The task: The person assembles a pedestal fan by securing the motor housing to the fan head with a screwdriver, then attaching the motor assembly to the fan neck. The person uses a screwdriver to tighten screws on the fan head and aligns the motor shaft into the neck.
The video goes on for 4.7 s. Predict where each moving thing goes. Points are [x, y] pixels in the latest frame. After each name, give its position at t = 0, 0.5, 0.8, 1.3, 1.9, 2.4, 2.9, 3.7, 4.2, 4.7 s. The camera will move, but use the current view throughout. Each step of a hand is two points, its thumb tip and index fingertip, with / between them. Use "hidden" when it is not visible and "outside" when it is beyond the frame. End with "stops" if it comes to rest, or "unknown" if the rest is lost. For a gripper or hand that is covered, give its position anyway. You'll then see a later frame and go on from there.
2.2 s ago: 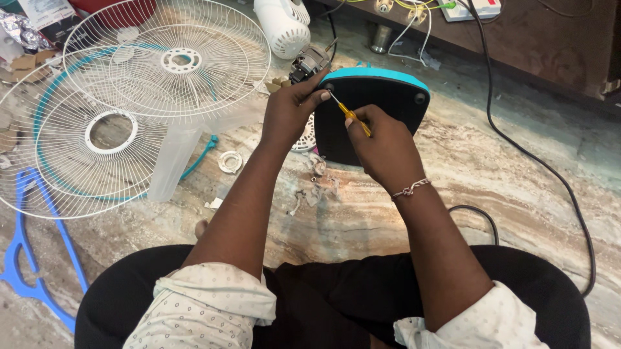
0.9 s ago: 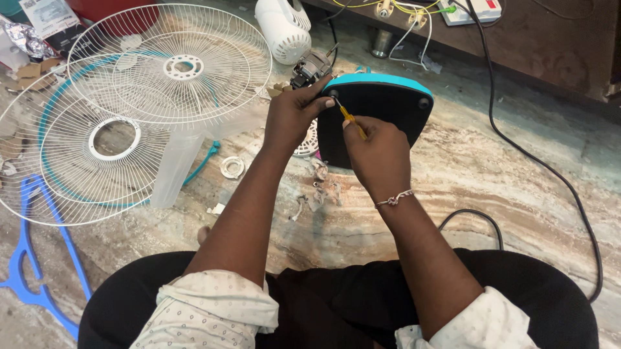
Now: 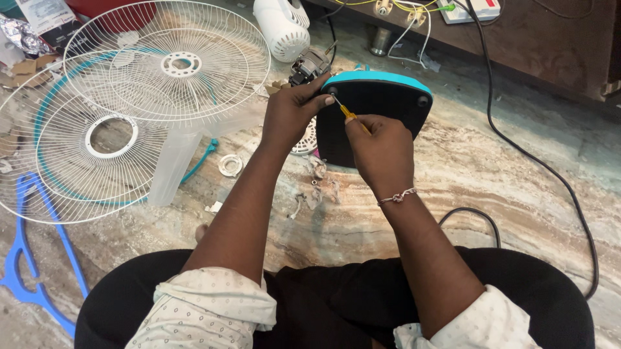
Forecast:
right hand: [351, 120]/[352, 122] [348, 116]/[353, 116] [342, 127]/[348, 114] [343, 124]/[351, 121] [349, 118]/[352, 131] [342, 118]/[352, 124] [338, 114]/[352, 119] [339, 112]/[331, 125] [342, 115]/[349, 120] [333, 111]/[345, 115]

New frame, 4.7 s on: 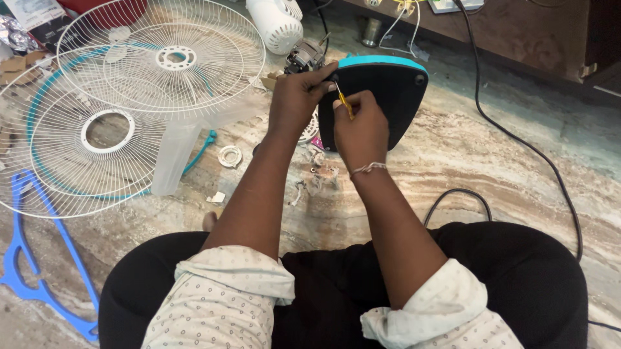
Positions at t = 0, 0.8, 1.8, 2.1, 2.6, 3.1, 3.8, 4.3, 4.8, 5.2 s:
black and teal fan base: [373, 101] [372, 101] [370, 100] [374, 100] [375, 99] [374, 98] [372, 95] [379, 89] stops
right hand: [337, 96]/[348, 100] [342, 103]/[355, 101] [341, 95]/[341, 112] [337, 97]/[334, 110] [338, 100]/[328, 111] [342, 103]/[347, 109] [342, 97]/[347, 102] [341, 99]/[331, 101] [339, 98]/[345, 108] [342, 100]/[330, 101]

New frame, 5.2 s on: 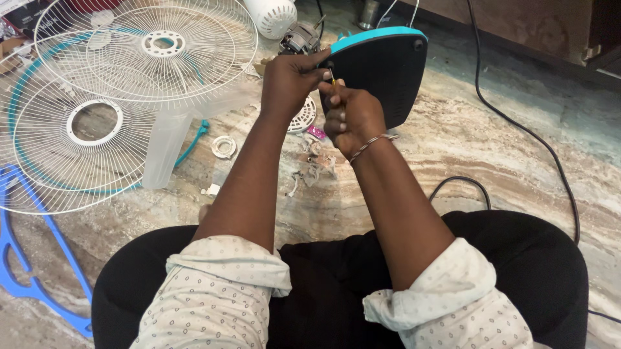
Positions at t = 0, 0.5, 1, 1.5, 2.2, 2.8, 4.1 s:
yellow screwdriver: [334, 82] [345, 90] [348, 140] [333, 146] hidden hidden hidden
left hand: [327, 73]/[327, 49] [331, 73]/[328, 43] [328, 88]/[325, 40] [295, 144]/[290, 150] [287, 169]/[284, 164] [296, 158]/[290, 155] [273, 156]/[271, 143]
right hand: [338, 85]/[326, 87] [342, 97]/[337, 109] [353, 149]/[352, 138] [337, 154]/[339, 143] [322, 154]/[321, 149] [310, 157]/[310, 148] [319, 169]/[311, 158]

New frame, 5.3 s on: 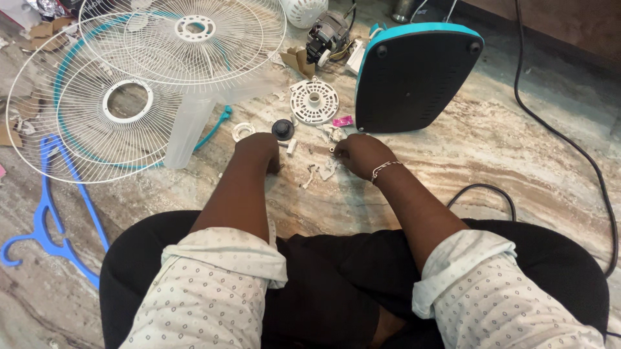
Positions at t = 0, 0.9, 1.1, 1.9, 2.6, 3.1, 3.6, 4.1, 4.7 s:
black and teal fan base: [415, 79] [415, 79] [415, 79] [415, 79] [415, 79] [415, 79] [418, 77] [418, 75] [424, 59]
white plastic ring nut: [243, 132] [268, 142] [273, 144] hidden hidden [270, 143] stops
left hand: [273, 172]/[267, 164] [252, 154]/[258, 141] [262, 147]/[268, 142] [305, 165]/[309, 154] [314, 140]/[313, 138] [340, 132]/[344, 118] [368, 114]/[355, 103] [362, 88]/[348, 82] [365, 94]/[346, 68]
right hand: [340, 158]/[337, 154] [343, 151]/[341, 147] [344, 153]/[341, 147] [341, 158]/[339, 151] [335, 160]/[332, 160] [335, 167]/[332, 161] [348, 154]/[346, 148] [417, 121]/[419, 120] [414, 111]/[416, 112]

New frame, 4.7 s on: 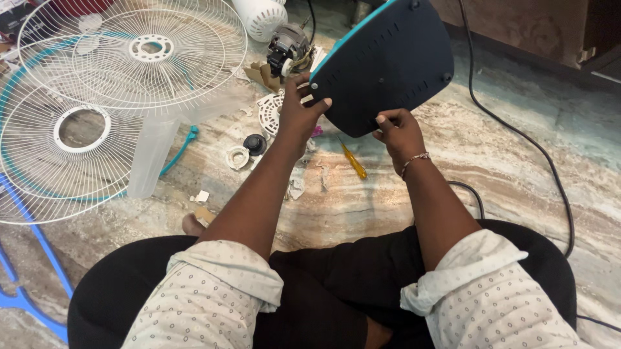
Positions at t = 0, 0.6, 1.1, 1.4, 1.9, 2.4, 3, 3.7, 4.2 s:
yellow screwdriver: [353, 161] [353, 161] [353, 161] [353, 161] [353, 161] [353, 161] [353, 161] [349, 157] [349, 127]
black and teal fan base: [382, 68] [373, 54] [375, 45] [371, 43] [380, 36] [382, 35] [376, 33] [372, 27] [373, 28]
small silver screw: hidden [364, 109] [347, 114] [346, 113] [344, 107] [343, 101] [342, 92] [339, 89] [337, 88]
left hand: [330, 103]/[309, 77] [332, 102]/[314, 84] [330, 92]/[319, 78] [329, 91]/[318, 79] [343, 96]/[320, 73] [341, 93]/[335, 78] [337, 87]/[330, 77] [333, 83]/[327, 70] [333, 81]/[326, 70]
right hand: [378, 117]/[380, 118] [366, 109]/[367, 107] [348, 117]/[350, 113] [348, 116]/[349, 115] [347, 106]/[349, 110] [347, 101]/[356, 104] [349, 98]/[358, 101] [352, 166]/[361, 156] [341, 132]/[343, 123]

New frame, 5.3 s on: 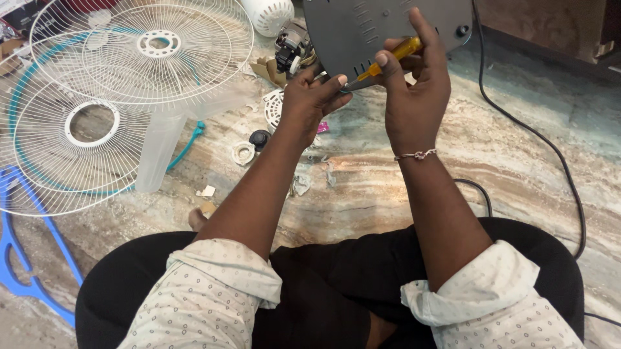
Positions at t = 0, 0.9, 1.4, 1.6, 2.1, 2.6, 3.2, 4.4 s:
yellow screwdriver: [385, 61] [381, 65] [371, 67] [356, 75] [359, 76] [358, 70] [362, 74] [363, 74]
black and teal fan base: [386, 23] [386, 24] [387, 24] [391, 28] [389, 27] [391, 29] [393, 32] [396, 38]
right hand: [379, 56]/[414, 18] [374, 62]/[399, 25] [360, 70]/[374, 32] [344, 81]/[356, 36] [360, 81]/[362, 40] [356, 77]/[354, 45] [351, 78]/[351, 45] [356, 77]/[359, 44]

